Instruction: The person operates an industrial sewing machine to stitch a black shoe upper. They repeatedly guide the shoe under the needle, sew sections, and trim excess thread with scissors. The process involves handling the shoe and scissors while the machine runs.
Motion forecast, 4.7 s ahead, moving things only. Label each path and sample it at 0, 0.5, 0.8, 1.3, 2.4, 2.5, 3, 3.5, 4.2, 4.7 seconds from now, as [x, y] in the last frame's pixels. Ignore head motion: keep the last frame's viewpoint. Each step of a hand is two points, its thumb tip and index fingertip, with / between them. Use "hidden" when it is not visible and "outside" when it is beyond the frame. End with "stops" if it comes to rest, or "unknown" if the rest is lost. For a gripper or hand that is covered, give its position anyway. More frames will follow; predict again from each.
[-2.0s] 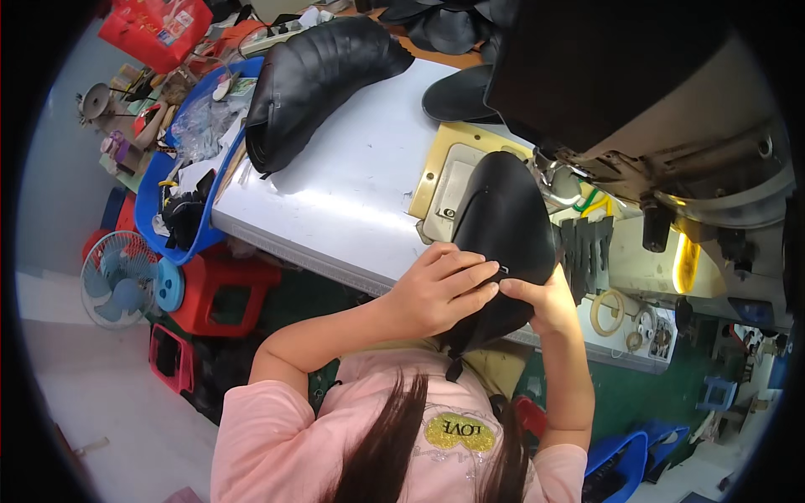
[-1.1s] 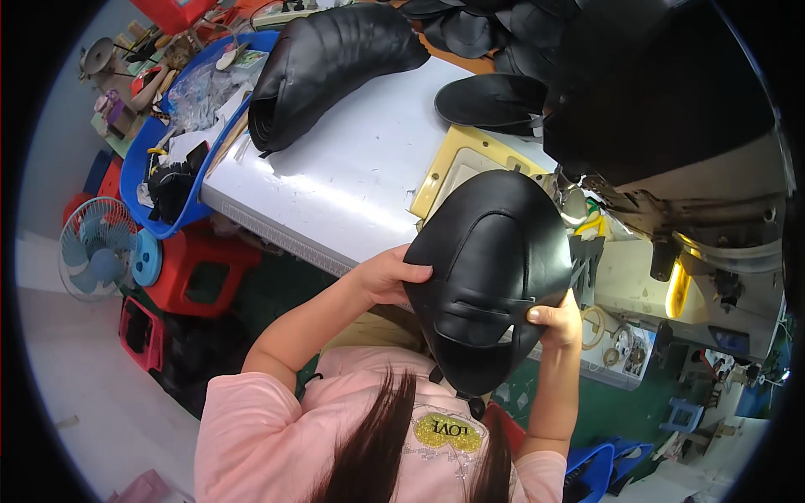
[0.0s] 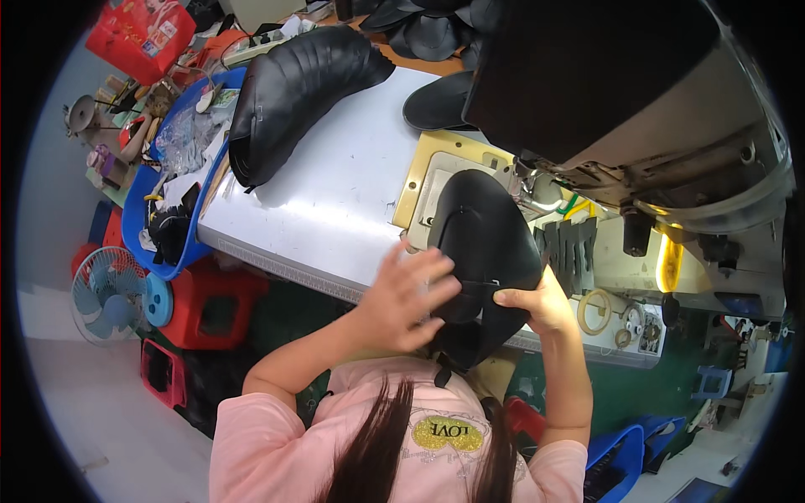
black leather shoe upper: [484, 262] [496, 248] [512, 244] [508, 244] [512, 235] [514, 238] [516, 236] [515, 237] stops
small thread scissors: hidden [553, 235] [572, 258] [565, 258] hidden hidden hidden hidden hidden hidden
left hand: [427, 301]/[443, 277] [482, 245]/[489, 236] [493, 210]/[508, 202] [501, 204]/[512, 197] [486, 184]/[496, 185] [488, 185]/[498, 185] [490, 187]/[497, 185] [489, 186]/[499, 184] [502, 205]/[510, 196] [499, 201]/[504, 197]
right hand: [498, 298]/[498, 253] [518, 240]/[514, 231] [540, 248]/[553, 250] [535, 248]/[543, 250] unknown

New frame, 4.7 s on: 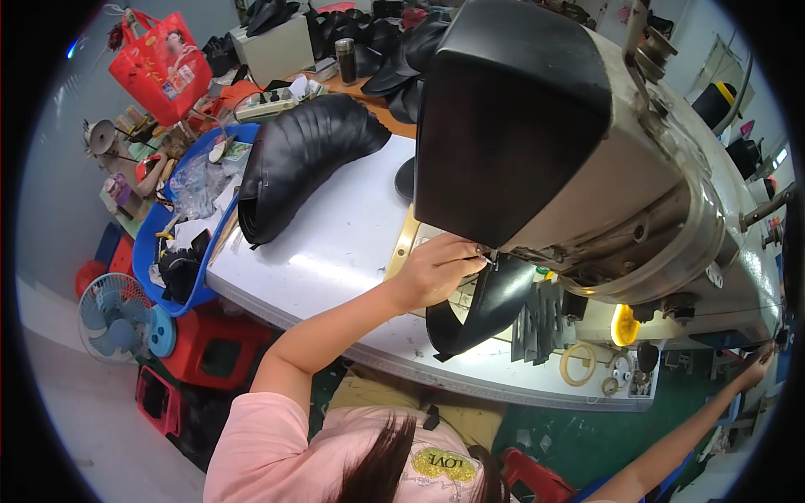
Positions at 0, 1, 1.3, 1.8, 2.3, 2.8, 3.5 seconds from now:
black leather shoe upper: [485, 304] [388, 309] [395, 323] [409, 281] [391, 173] [433, 164] hidden
small thread scissors: hidden [485, 325] [436, 299] [467, 320] [461, 335] [486, 347] hidden
left hand: [475, 268]/[478, 265] [394, 290]/[401, 280] [395, 301]/[400, 292] [365, 249]/[396, 263] [368, 186]/[372, 182] [350, 147]/[351, 148] [226, 220]/[232, 204]
right hand: [767, 342]/[769, 346] [484, 327]/[493, 317] [439, 308]/[454, 301] [444, 315]/[447, 325] [445, 329]/[442, 328] [469, 341]/[464, 344] [541, 338]/[549, 342]

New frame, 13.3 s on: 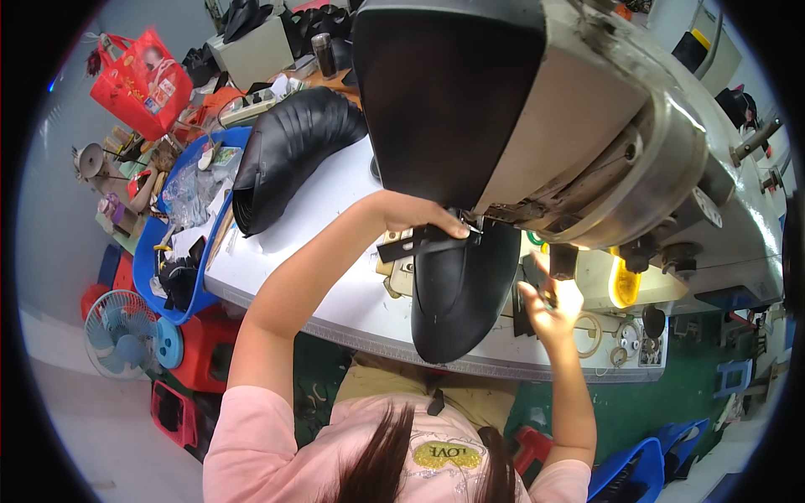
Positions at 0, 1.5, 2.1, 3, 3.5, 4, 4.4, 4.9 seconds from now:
black leather shoe upper: [460, 292] [349, 260] stops
black leather strap: [418, 245] [333, 253] stops
small thread scissors: [550, 296] hidden hidden [671, 298] [680, 341] [509, 371] [525, 373] [510, 360]
bobbin of black thread: hidden hidden [670, 254] [661, 240] [691, 286] [490, 338] [493, 339] [487, 346]
metal bobbin case: hidden [495, 242] [497, 242] [458, 275] [442, 289] [466, 315] [494, 347] [492, 355]
left hand: [464, 236]/[483, 207] [481, 261]/[486, 249] [486, 233]/[490, 227] [446, 327]/[452, 320] [439, 288]/[442, 282] [479, 322]/[494, 317] [487, 359]/[496, 333] [484, 361]/[490, 332]
right hand: [524, 287]/[541, 263] [517, 269]/[519, 246] [512, 260]/[522, 244] [669, 259]/[692, 258] [689, 293]/[713, 288] [492, 361]/[501, 332] [500, 361]/[510, 343] [516, 351]/[507, 339]

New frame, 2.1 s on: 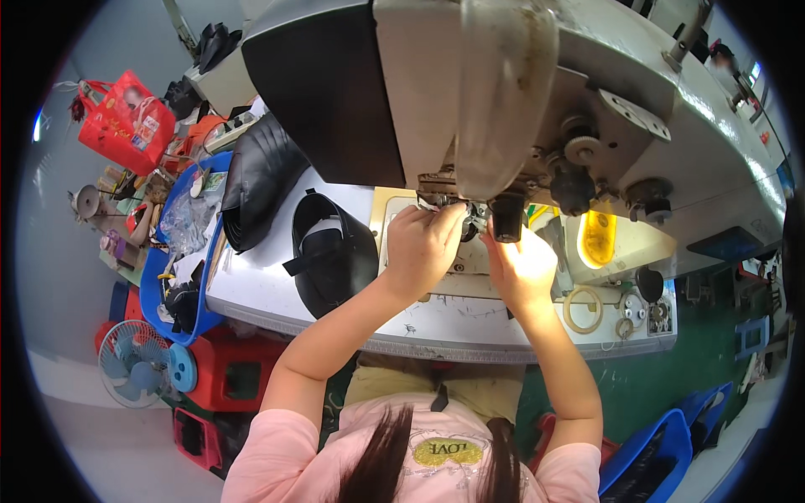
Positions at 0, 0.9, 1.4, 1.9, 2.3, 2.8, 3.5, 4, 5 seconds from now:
small thread scissors: hidden [657, 252] [672, 298] [495, 353] [512, 353] [496, 342] [473, 325] [446, 320] [669, 246]
empty metal bobbin: hidden hidden [446, 312] [446, 312] [446, 312] [446, 312] [446, 312] [447, 310] [651, 202]
bobbin of black thread: [655, 209] [642, 195] [682, 238] [477, 323] [481, 323] [476, 330] hidden hidden hidden
metal bobbin case: [467, 224] [439, 263] [427, 280] [447, 301] [472, 328] [471, 337] hidden hidden [465, 215]
left hand: [456, 217]/[458, 210] [440, 319]/[444, 310] [425, 280]/[428, 273] [459, 306]/[471, 299] [469, 342]/[474, 314] [468, 345]/[470, 314] [457, 233]/[470, 215] [462, 234]/[468, 216] [351, 247]/[330, 231]
right hand: [489, 240]/[496, 222] [648, 210]/[670, 203] [673, 242]/[700, 231] [477, 345]/[478, 312] [485, 344]/[491, 323] [502, 332]/[488, 320] [460, 331]/[470, 299] [452, 321]/[456, 314] [646, 195]/[659, 208]

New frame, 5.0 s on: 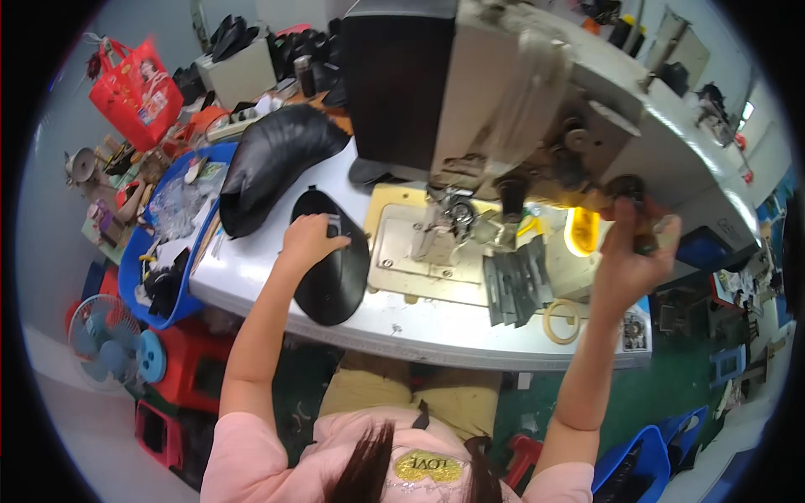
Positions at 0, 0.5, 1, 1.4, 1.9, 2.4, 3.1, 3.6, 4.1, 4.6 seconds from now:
black leather shoe upper: [331, 262] [327, 264] [329, 265] [324, 270] [327, 269] [387, 261] [415, 260] [434, 256] [428, 258] [425, 251]
black leather strap: hidden hidden hidden hidden hidden [347, 254] [375, 264] [398, 228] [398, 226] [397, 220]
small thread scissors: [643, 240] [685, 255] hidden hidden hidden hidden hidden hidden [499, 282] [532, 291]
left hand: [343, 246]/[323, 229] [336, 246]/[332, 238] [341, 248]/[337, 246] [330, 256]/[330, 250] [332, 254]/[332, 249] [367, 247]/[360, 242] [390, 256]/[391, 248] [436, 222]/[444, 199] [433, 225]/[440, 208] [432, 218]/[442, 203]
right hand: [623, 198]/[634, 210] [679, 216]/[689, 205] [601, 244]/[600, 228] [631, 229]/[636, 214] [615, 234]/[618, 221] [584, 249]/[585, 241] [495, 235]/[488, 250] [497, 251]/[499, 244] [492, 265]/[479, 246] [518, 270]/[516, 259]

